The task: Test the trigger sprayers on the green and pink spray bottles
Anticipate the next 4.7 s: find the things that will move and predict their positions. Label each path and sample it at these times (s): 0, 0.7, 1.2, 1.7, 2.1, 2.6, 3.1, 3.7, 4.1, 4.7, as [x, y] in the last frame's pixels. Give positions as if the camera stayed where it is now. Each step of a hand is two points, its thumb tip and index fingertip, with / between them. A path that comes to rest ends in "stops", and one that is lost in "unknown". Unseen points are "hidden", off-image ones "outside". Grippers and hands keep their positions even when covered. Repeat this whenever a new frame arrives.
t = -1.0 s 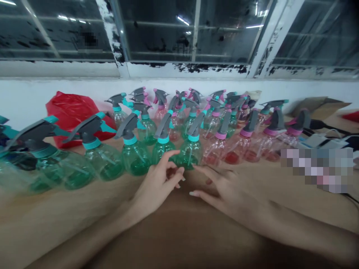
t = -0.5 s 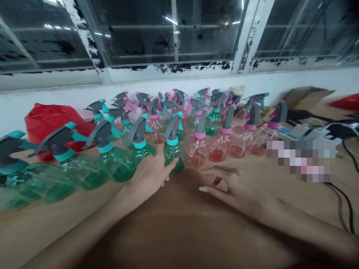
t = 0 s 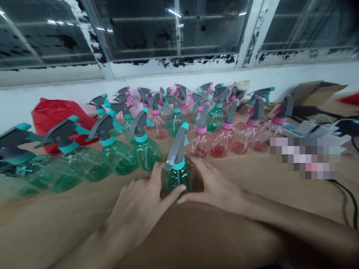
green spray bottle with grey and teal trigger: [178, 167] [170, 178] [157, 170] stops
left hand: [179, 184]/[162, 172] [183, 161]/[184, 152] [166, 153]/[174, 147] [167, 160]/[176, 144] [167, 162]/[176, 146] [163, 163]/[171, 157] unknown
right hand: [181, 202]/[184, 158] [167, 223]/[171, 168] [192, 193]/[185, 178] [188, 187]/[181, 180] [186, 179]/[179, 177] [186, 180]/[179, 178] stops

